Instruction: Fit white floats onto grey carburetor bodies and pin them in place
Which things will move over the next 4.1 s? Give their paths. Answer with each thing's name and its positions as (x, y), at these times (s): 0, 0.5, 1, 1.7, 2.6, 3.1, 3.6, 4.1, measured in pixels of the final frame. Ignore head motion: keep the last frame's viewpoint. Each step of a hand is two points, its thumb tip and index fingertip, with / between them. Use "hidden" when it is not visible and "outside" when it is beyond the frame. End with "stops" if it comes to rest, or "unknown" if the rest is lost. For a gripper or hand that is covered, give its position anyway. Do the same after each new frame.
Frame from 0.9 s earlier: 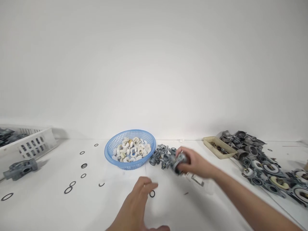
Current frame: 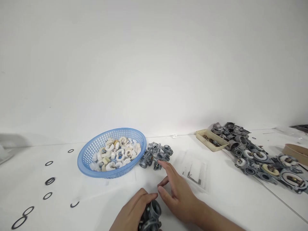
grey carburetor body: (151, 217) (149, 221) (153, 211) (148, 221) (149, 215) (154, 206) (153, 215) (154, 211)
left hand: (154, 229)/(155, 198) (159, 230)/(153, 212) (155, 219)/(153, 207) outside/(149, 211) (152, 223)/(144, 193) (160, 227)/(148, 189) outside/(147, 197) outside/(152, 195)
right hand: (159, 189)/(158, 162) (163, 186)/(160, 164) (166, 178)/(166, 165) (166, 174)/(163, 162) (156, 211)/(149, 184) unknown

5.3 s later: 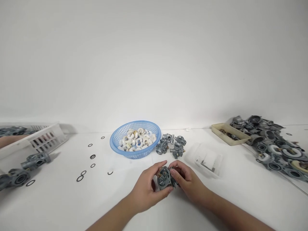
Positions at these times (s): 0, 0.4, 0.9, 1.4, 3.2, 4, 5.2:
grey carburetor body: (165, 178) (165, 179) (166, 184) (165, 183) (168, 180) hidden (163, 185)
left hand: (172, 189)/(167, 163) (172, 189)/(164, 174) (172, 195)/(162, 181) (168, 192)/(166, 177) (166, 182)/(170, 167) unknown
right hand: (170, 168)/(169, 173) (175, 172)/(170, 165) (172, 186)/(165, 175) (169, 184)/(168, 177) (173, 187)/(171, 189) (192, 162)/(187, 155) (196, 177)/(197, 181)

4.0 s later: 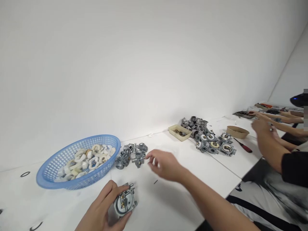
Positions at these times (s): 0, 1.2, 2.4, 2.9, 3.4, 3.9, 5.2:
grey carburetor body: hidden (120, 206) (123, 205) (127, 205) (127, 205) (127, 208) (127, 208)
thin metal pin: (155, 182) (155, 183) (136, 186) (130, 189) (128, 189) (129, 193) (128, 193)
right hand: (151, 166)/(146, 161) (157, 180)/(158, 184) (141, 188)/(139, 189) (132, 191)/(132, 190) (130, 192)/(133, 191) (130, 196)/(131, 193) (132, 195)/(130, 194)

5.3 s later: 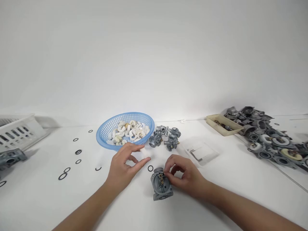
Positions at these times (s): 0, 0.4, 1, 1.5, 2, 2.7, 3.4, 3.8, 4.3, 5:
thin metal pin: (164, 173) (164, 172) (166, 174) (167, 175) (167, 174) (169, 178) stops
white plastic float: (147, 153) (150, 161) (160, 179) (163, 182) (163, 179) (162, 183) stops
left hand: (148, 157)/(147, 146) (153, 165)/(145, 159) (163, 185)/(160, 185) (168, 187)/(166, 176) (166, 185)/(167, 173) (174, 193)/(164, 176) (167, 190)/(167, 175) (165, 187)/(167, 175) (165, 188)/(167, 179) (163, 190)/(164, 175)
right hand: (167, 174)/(166, 174) (167, 174)/(167, 175) (170, 178)/(170, 178) (169, 178)/(170, 177) (170, 177)/(172, 178) (171, 182)/(175, 181) (174, 182)/(176, 182) (173, 182)/(177, 183) (174, 185)/(179, 185) (169, 180)/(173, 181)

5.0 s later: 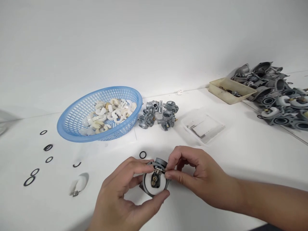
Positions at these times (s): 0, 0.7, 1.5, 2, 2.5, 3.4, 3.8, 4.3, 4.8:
left hand: (158, 187)/(157, 171) (159, 185)/(155, 165) (163, 190)/(159, 168) (160, 186)/(157, 168) (160, 184)/(157, 169) (165, 186)/(157, 168) (159, 186)/(161, 166) (159, 186)/(159, 167) (162, 189)/(159, 168)

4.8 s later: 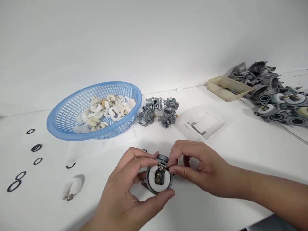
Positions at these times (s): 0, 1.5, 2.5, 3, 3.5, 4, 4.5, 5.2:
grey carburetor body: (159, 175) hidden hidden hidden (158, 171) (160, 182) stops
white plastic float: (159, 178) hidden hidden hidden (158, 175) (161, 186) stops
right hand: (169, 170)/(170, 171) (167, 166)/(164, 162) (166, 166)/(163, 164) (166, 165)/(168, 163) (171, 167)/(174, 169) (172, 177)/(176, 177) (170, 178)/(176, 179) (164, 171)/(165, 172)

